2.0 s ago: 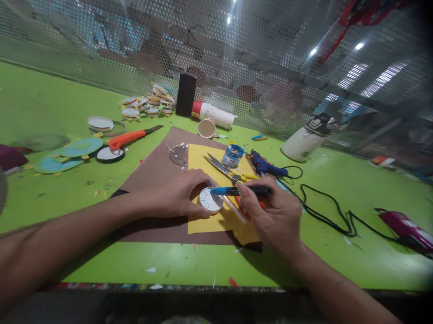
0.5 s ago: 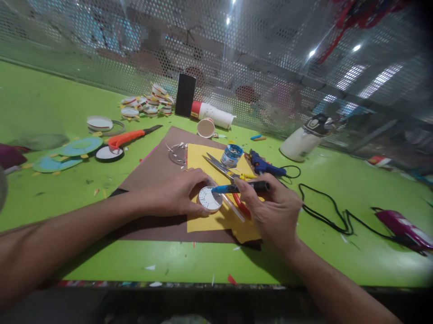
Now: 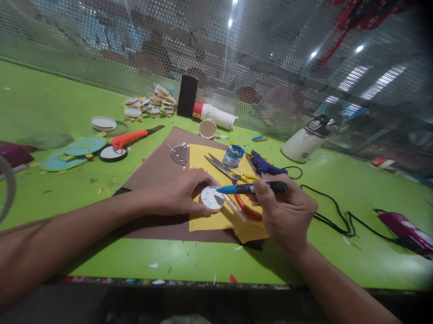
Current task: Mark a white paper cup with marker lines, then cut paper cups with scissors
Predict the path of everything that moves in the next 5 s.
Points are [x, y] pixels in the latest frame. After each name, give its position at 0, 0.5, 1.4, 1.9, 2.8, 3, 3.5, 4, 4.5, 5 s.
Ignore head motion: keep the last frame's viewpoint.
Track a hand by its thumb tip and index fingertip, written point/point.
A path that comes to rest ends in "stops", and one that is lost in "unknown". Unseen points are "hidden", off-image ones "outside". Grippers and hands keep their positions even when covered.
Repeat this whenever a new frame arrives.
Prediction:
blue and black marker: [251, 188] [240, 191] [244, 189] [241, 191] [240, 190] [241, 189] [245, 189] [242, 191] stops
right hand: [251, 181]/[256, 191] [239, 187]/[243, 190] [244, 183]/[246, 188] [240, 185]/[242, 188] [241, 185]/[242, 189] [241, 182]/[242, 188] [246, 181]/[248, 188] [243, 184]/[243, 188] [243, 183]/[244, 187] [241, 185]/[247, 191]

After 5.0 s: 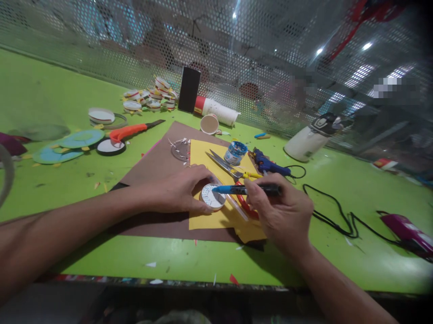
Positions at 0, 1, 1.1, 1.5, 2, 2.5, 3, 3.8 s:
blue and black marker: [246, 190] [249, 191] [249, 191] [248, 191] [246, 194] [252, 193] [270, 174] [300, 151]
right hand: [245, 183]/[250, 190] [253, 190]/[249, 190] [252, 190]/[248, 191] [249, 190]/[247, 192] [247, 193]/[246, 198] [256, 190]/[256, 197] [275, 175]/[268, 168] [307, 151]/[301, 149]

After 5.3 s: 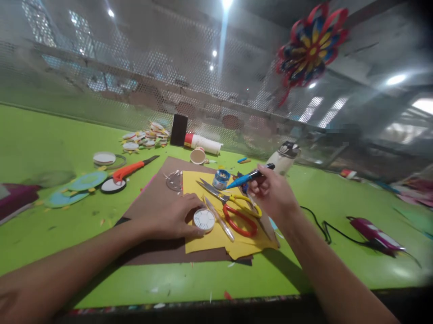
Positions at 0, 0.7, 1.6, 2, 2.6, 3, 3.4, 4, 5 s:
blue and black marker: [250, 176] [235, 197] [225, 206] [225, 206] [230, 207] [227, 208] [225, 208] [224, 213] [227, 209]
right hand: [254, 164]/[258, 177] [234, 194]/[233, 195] [220, 207]/[221, 205] [220, 210]/[221, 206] [224, 208]/[226, 205] [222, 208]/[223, 207] [220, 209]/[222, 207] [218, 213]/[219, 213] [221, 206]/[225, 209]

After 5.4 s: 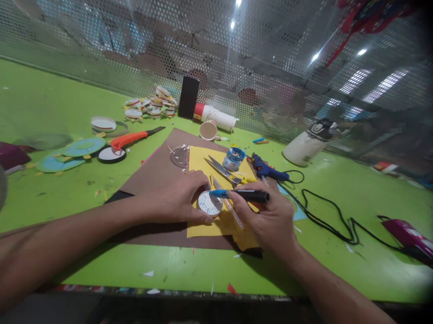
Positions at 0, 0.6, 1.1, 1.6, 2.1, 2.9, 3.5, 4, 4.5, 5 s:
right hand: [232, 192]/[237, 196] [239, 188]/[243, 195] [235, 189]/[239, 197] [233, 188]/[240, 203] [239, 188]/[243, 198] [230, 192]/[234, 199] [232, 193]/[236, 199] [234, 190]/[238, 197] [233, 189]/[237, 200] [233, 179]/[244, 203]

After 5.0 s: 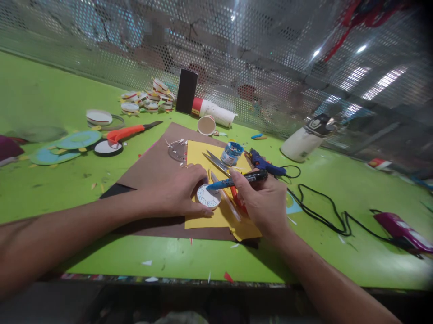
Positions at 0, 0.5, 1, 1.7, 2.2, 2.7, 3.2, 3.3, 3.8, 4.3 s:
blue and black marker: [237, 181] [245, 183] [240, 185] [237, 183] [246, 185] [253, 177] [238, 183] stops
right hand: [231, 171]/[241, 195] [240, 174]/[243, 192] [233, 178]/[237, 190] [231, 177]/[235, 187] [238, 180]/[234, 176] [242, 178]/[241, 176] [227, 184]/[227, 186] stops

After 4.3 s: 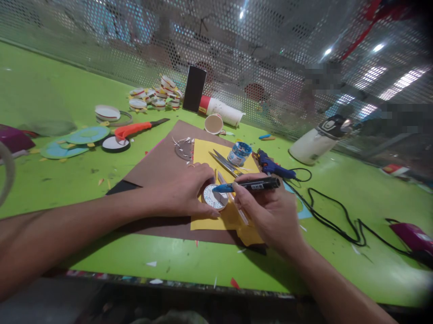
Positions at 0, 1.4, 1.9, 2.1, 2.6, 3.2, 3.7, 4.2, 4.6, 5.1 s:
blue and black marker: [246, 185] [247, 184] [246, 184] [248, 184] [246, 184] [257, 184] [252, 185] [248, 186] [247, 187] [259, 182]
right hand: [234, 187]/[235, 187] [234, 185]/[234, 184] [234, 184]/[235, 187] [235, 183]/[237, 184] [234, 185]/[235, 186] [243, 180]/[247, 185] [241, 181]/[240, 182] [235, 181]/[236, 187] [233, 185]/[234, 189] [248, 176]/[249, 182]

